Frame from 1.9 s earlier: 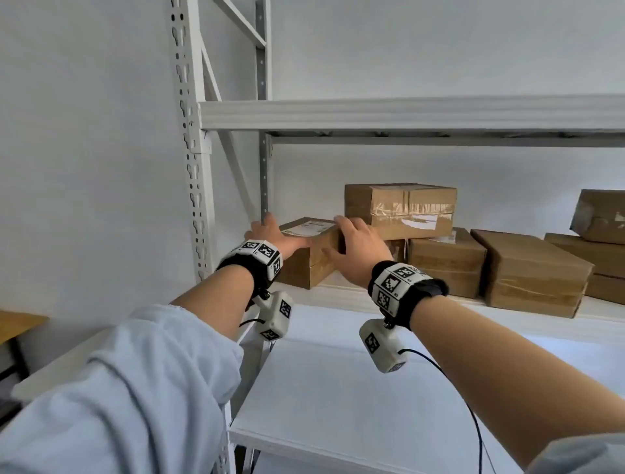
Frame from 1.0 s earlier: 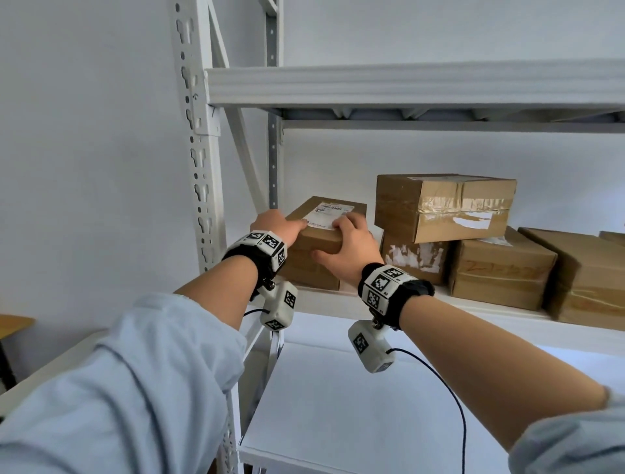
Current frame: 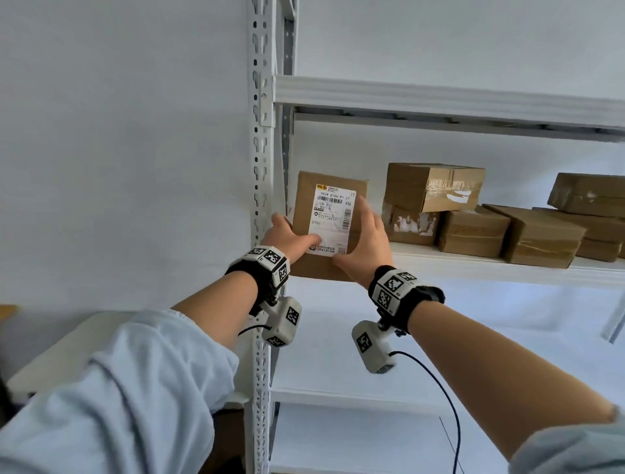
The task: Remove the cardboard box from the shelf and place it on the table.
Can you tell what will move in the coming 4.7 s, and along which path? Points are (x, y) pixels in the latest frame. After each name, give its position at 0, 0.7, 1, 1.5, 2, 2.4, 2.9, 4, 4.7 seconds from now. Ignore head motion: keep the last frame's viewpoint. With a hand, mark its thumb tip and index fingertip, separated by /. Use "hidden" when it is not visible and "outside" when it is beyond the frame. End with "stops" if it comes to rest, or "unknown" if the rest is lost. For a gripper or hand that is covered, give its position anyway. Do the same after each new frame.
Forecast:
cardboard box with white shipping label: (329, 226) (181, 298) (186, 299) (217, 315) (238, 316) stops
left hand: (319, 239)/(287, 224) (178, 293)/(144, 299) (183, 300)/(162, 301) (215, 319)/(202, 321) (233, 322)/(230, 320) (221, 328)/(215, 309) (190, 315)/(186, 294) (364, 235)/(358, 205) (423, 214)/(434, 160)
right hand: (332, 255)/(360, 199) (188, 323)/(198, 289) (185, 318)/(196, 300) (211, 325)/(222, 317) (237, 322)/(245, 316) (226, 320)/(239, 304) (196, 307)/(209, 290) (396, 223)/(415, 203) (442, 212)/(461, 167)

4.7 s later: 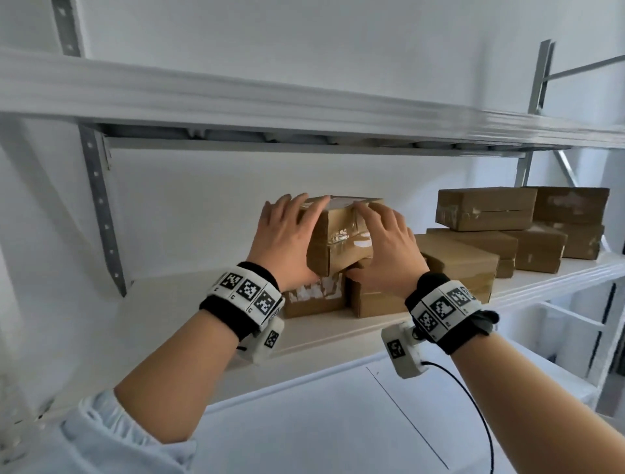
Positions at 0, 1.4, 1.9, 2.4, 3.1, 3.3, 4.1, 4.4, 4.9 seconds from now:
taped cardboard box with shipping label: (337, 233) (281, 239) (249, 261) (133, 375) hidden hidden outside outside outside
small cardboard box with shipping label: (376, 296) (376, 286) (375, 332) outside hidden hidden outside outside outside
left hand: (324, 276)/(323, 197) (299, 288)/(291, 215) (264, 332)/(257, 236) outside/(98, 411) unknown
right hand: (349, 270)/(360, 203) (342, 277)/(372, 275) (327, 301)/(381, 298) outside/(406, 463) unknown

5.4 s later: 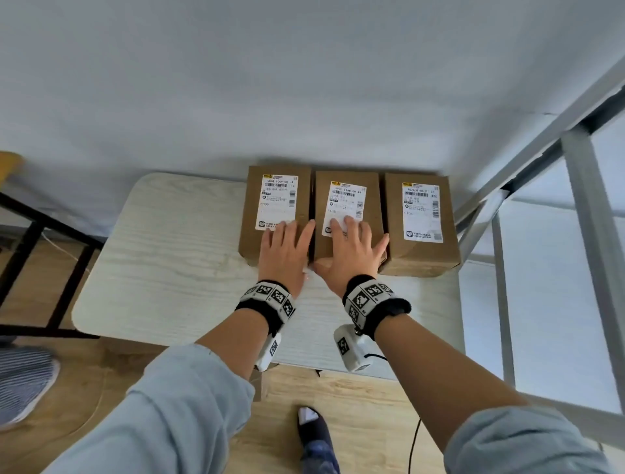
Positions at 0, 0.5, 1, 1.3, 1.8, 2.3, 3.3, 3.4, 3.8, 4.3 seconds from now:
small cardboard box with shipping label: (348, 217) (355, 246) stops
left hand: (306, 269)/(308, 220) (298, 328)/(300, 254) unknown
right hand: (309, 260)/(334, 220) (340, 320)/(361, 267) unknown

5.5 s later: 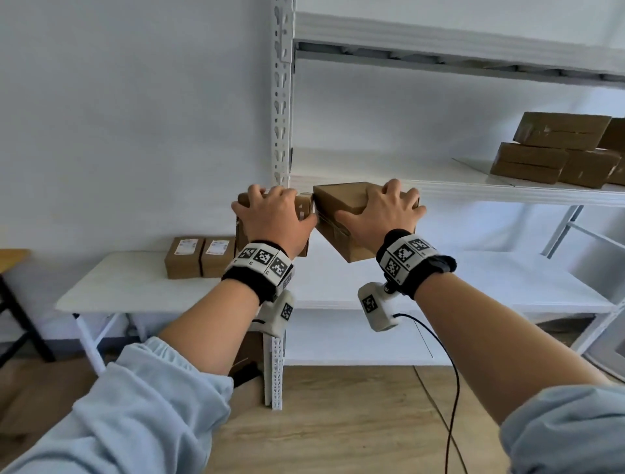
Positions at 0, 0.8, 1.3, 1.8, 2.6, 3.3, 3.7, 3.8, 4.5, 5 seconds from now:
cardboard box with torn label patches: (274, 223) (161, 239) (177, 230) (207, 223) (222, 235) (221, 235) (221, 235) (221, 235) (221, 235) hidden
long plain cardboard box: (353, 219) (223, 225) (223, 218) (239, 215) (247, 230) (247, 233) (247, 233) (247, 233) (247, 233) hidden
left hand: (317, 210)/(297, 200) (193, 219)/(176, 218) (200, 210)/(188, 209) (219, 211)/(210, 209) (227, 238)/(223, 229) (221, 220)/(222, 209) (237, 221)/(239, 206) (251, 224)/(254, 208) (377, 210)/(383, 187) (453, 180)/(457, 160)
right hand: (338, 211)/(370, 206) (201, 224)/(232, 218) (209, 215)/(231, 215) (225, 215)/(246, 211) (229, 241)/(248, 231) (228, 227)/(240, 213) (236, 227)/(249, 224) (250, 233)/(265, 229) (400, 222)/(427, 208) (467, 188)/(495, 177)

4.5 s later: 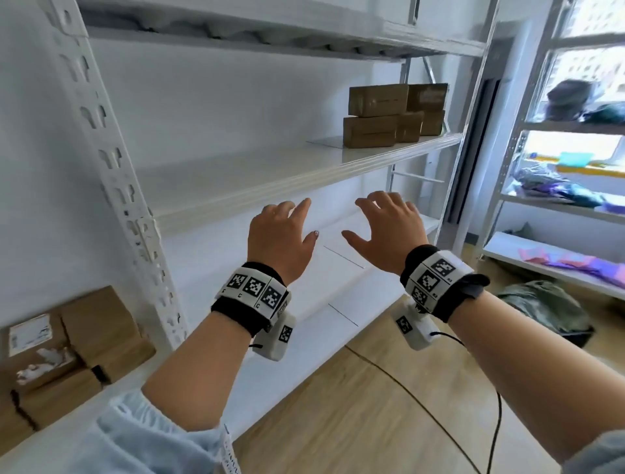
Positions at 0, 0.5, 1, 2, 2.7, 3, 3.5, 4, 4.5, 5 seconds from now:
wide cardboard box with side seam: (378, 100) (378, 100) (378, 100) (383, 99) (391, 85) (392, 89) (395, 111) (391, 148) (362, 228) (265, 305)
left hand: (313, 229)/(304, 199) (350, 167)/(343, 145) (387, 143)/(380, 125) (379, 101)/(366, 81) (378, 109)/(380, 70) (377, 109)/(380, 74) (377, 133)/(378, 92) (368, 171)/(371, 129) (343, 271)/(340, 214) (231, 395)/(217, 305)
right hand: (345, 233)/(361, 206) (367, 172)/(383, 154) (396, 148)/(406, 136) (393, 110)/(393, 82) (398, 106)/(404, 74) (401, 109)/(406, 74) (402, 133)/(415, 91) (402, 176)/(416, 126) (389, 264)/(392, 201) (313, 348)/(300, 269)

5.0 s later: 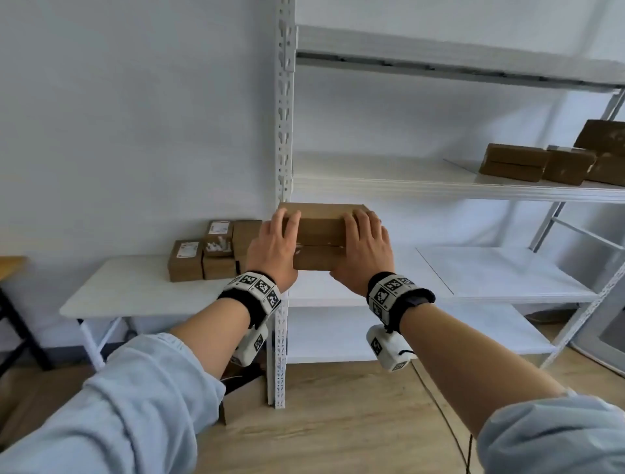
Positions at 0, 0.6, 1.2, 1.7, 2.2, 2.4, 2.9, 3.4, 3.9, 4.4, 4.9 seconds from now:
wide cardboard box with side seam: (321, 236) (208, 209) (228, 209) (239, 219) (240, 218) (242, 217) (242, 217) (242, 217) (242, 217) (242, 217) hidden
left hand: (283, 264)/(294, 216) (177, 232)/(174, 193) (198, 221)/(201, 193) (216, 229)/(219, 205) (220, 232)/(219, 207) (215, 231)/(214, 203) (210, 242)/(213, 213) (241, 222)/(246, 193) (339, 233)/(343, 193) (442, 230)/(447, 189) (504, 189)/(508, 155)
right hand: (335, 270)/(347, 221) (206, 227)/(212, 191) (221, 223)/(229, 196) (236, 227)/(242, 207) (232, 225)/(241, 208) (230, 224)/(239, 206) (219, 235)/(229, 213) (261, 220)/(275, 202) (365, 237)/(386, 218) (477, 232)/(504, 209) (523, 195)/(545, 176)

